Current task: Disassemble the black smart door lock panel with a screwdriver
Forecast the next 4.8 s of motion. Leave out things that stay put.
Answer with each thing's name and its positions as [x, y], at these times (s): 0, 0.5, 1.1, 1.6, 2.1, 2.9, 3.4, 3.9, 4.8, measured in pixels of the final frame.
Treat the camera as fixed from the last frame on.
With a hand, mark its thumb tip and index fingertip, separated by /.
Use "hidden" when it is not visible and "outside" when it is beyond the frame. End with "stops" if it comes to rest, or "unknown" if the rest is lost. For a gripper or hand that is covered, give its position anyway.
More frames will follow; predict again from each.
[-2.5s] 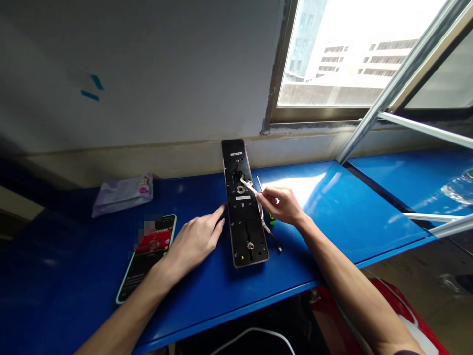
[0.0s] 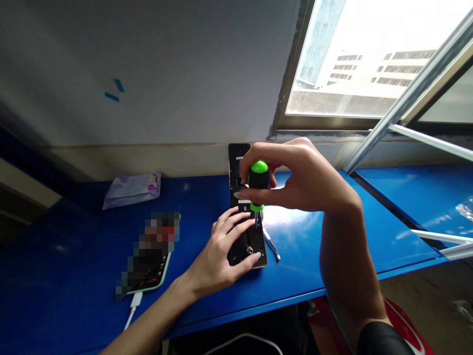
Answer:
green and black screwdriver: [258, 189] [261, 200] [260, 210] [269, 227] [290, 246] [292, 257] [294, 289] [281, 268] [287, 266]
left hand: [254, 255]/[255, 224] [255, 253]/[261, 238] [254, 247]/[259, 240] [260, 260]/[262, 249] stops
right hand: [236, 195]/[244, 182] [243, 211]/[248, 195] [246, 219]/[246, 207] [255, 225]/[260, 211] [273, 237]/[281, 225] [263, 242]/[298, 250] [288, 263]/[255, 240] [282, 245]/[253, 215] [284, 241]/[258, 220]

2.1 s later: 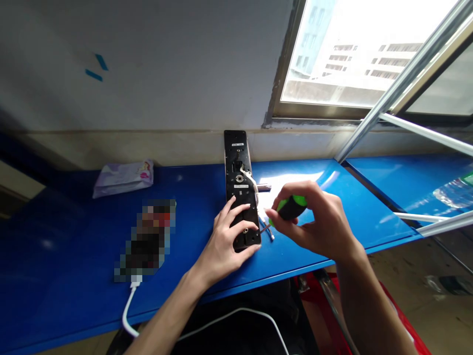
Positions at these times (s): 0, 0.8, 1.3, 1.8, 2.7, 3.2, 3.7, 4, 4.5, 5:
green and black screwdriver: [285, 212] [286, 217] [287, 232] [278, 218] [284, 217] [284, 219] [287, 213] [288, 212] [302, 209] [308, 207]
left hand: [255, 242]/[257, 229] [255, 244]/[257, 232] [256, 244]/[258, 231] [256, 244]/[258, 230] [256, 243]/[258, 232] [256, 244]/[257, 231] [256, 242]/[257, 231] [256, 243]/[257, 231] [260, 232]/[261, 227] [261, 230]/[261, 232]
right hand: [268, 213]/[276, 201] [259, 215]/[292, 223] [282, 234]/[251, 214] [276, 220]/[249, 191] [279, 215]/[254, 197] [279, 219]/[261, 202] [272, 216]/[267, 205] [279, 216]/[267, 198] [302, 208]/[291, 193] [309, 206]/[302, 192]

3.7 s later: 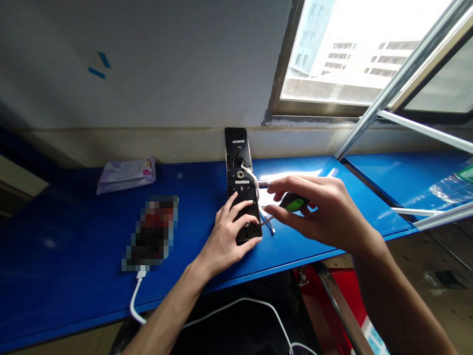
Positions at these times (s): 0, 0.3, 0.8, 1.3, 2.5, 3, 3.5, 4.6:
green and black screwdriver: [287, 205] [287, 205] [301, 201] [306, 199] [302, 205] [293, 206] [287, 212] [289, 217]
left hand: [257, 237]/[258, 226] [257, 237]/[258, 227] [260, 227]/[261, 222] [262, 225]/[262, 227] [259, 231]/[260, 226] stops
right hand: [272, 208]/[268, 198] [279, 209]/[268, 191] [300, 201]/[290, 186] [308, 199]/[301, 184] [301, 204]/[294, 187] [294, 208]/[279, 192] [286, 217]/[266, 204] [284, 213]/[271, 202]

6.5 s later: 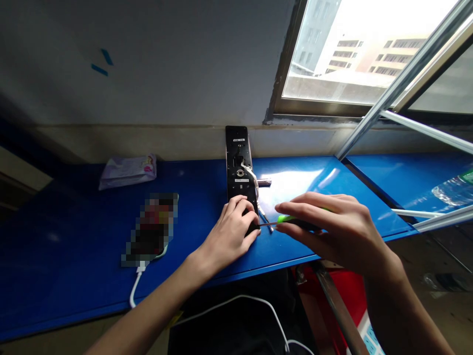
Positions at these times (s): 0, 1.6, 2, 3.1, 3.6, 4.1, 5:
green and black screwdriver: [291, 220] [301, 217] [302, 212] [318, 190] [319, 190] [296, 186] [240, 208]
left hand: [257, 229]/[258, 227] [258, 224]/[258, 225] [263, 222]/[266, 219] unknown
right hand: [282, 224]/[275, 215] [307, 223]/[285, 207] [305, 217]/[290, 201] [318, 192]/[312, 174] [319, 192]/[313, 174] [287, 196]/[298, 174] [226, 214]/[232, 199]

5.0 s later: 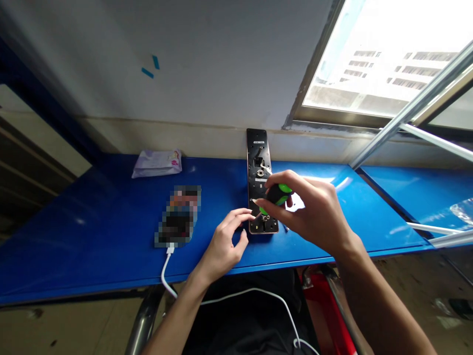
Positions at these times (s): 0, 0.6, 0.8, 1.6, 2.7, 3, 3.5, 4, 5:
green and black screwdriver: [273, 200] [270, 211] [268, 213] [277, 203] stops
left hand: [244, 230]/[256, 219] [255, 230]/[257, 215] stops
right hand: [259, 204]/[266, 192] [255, 206]/[249, 207] [261, 213]/[237, 195] [271, 202]/[250, 181] [261, 200]/[255, 197] [263, 205]/[254, 192] [260, 205]/[257, 197] [261, 203]/[255, 196] [268, 202]/[252, 187]

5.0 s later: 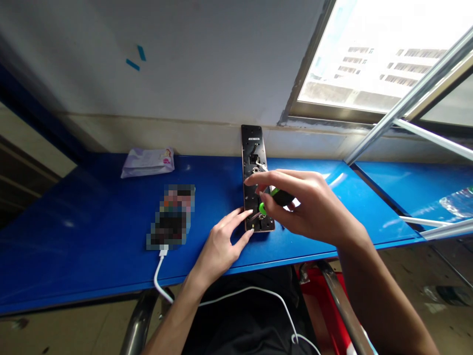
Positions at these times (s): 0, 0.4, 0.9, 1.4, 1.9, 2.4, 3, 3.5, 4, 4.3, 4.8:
green and black screwdriver: [272, 202] [273, 203] [273, 203] [273, 201] [274, 198] [280, 200] [329, 159] [334, 164] [330, 153] [322, 131] [290, 140]
small dark screw: hidden hidden hidden hidden hidden [247, 223] hidden hidden [289, 198] stops
left hand: [251, 230]/[252, 212] [250, 230]/[251, 211] [251, 230]/[252, 211] [251, 230]/[252, 211] [250, 229]/[254, 217] [246, 225]/[247, 226] [282, 185]/[286, 189] [284, 195]/[287, 202] [294, 181]/[299, 186] [261, 160]/[264, 151] [254, 186]/[252, 169]
right hand: [263, 201]/[246, 186] [260, 201]/[252, 197] [264, 202]/[252, 194] [269, 206]/[252, 189] [276, 206]/[256, 185] [282, 204]/[266, 184] [325, 159]/[322, 142] [330, 164]/[325, 153] [326, 156]/[324, 141] [313, 137]/[313, 122] [282, 145]/[287, 139]

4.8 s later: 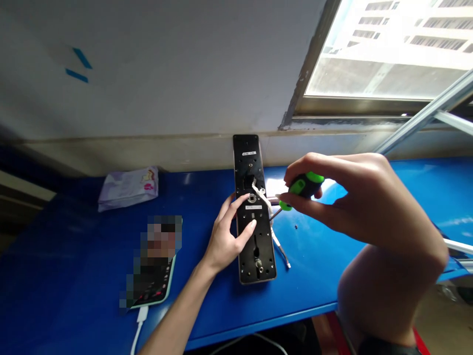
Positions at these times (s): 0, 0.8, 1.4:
right hand: [285, 198]/[292, 193] [286, 198]/[292, 187] [296, 191]/[292, 182]

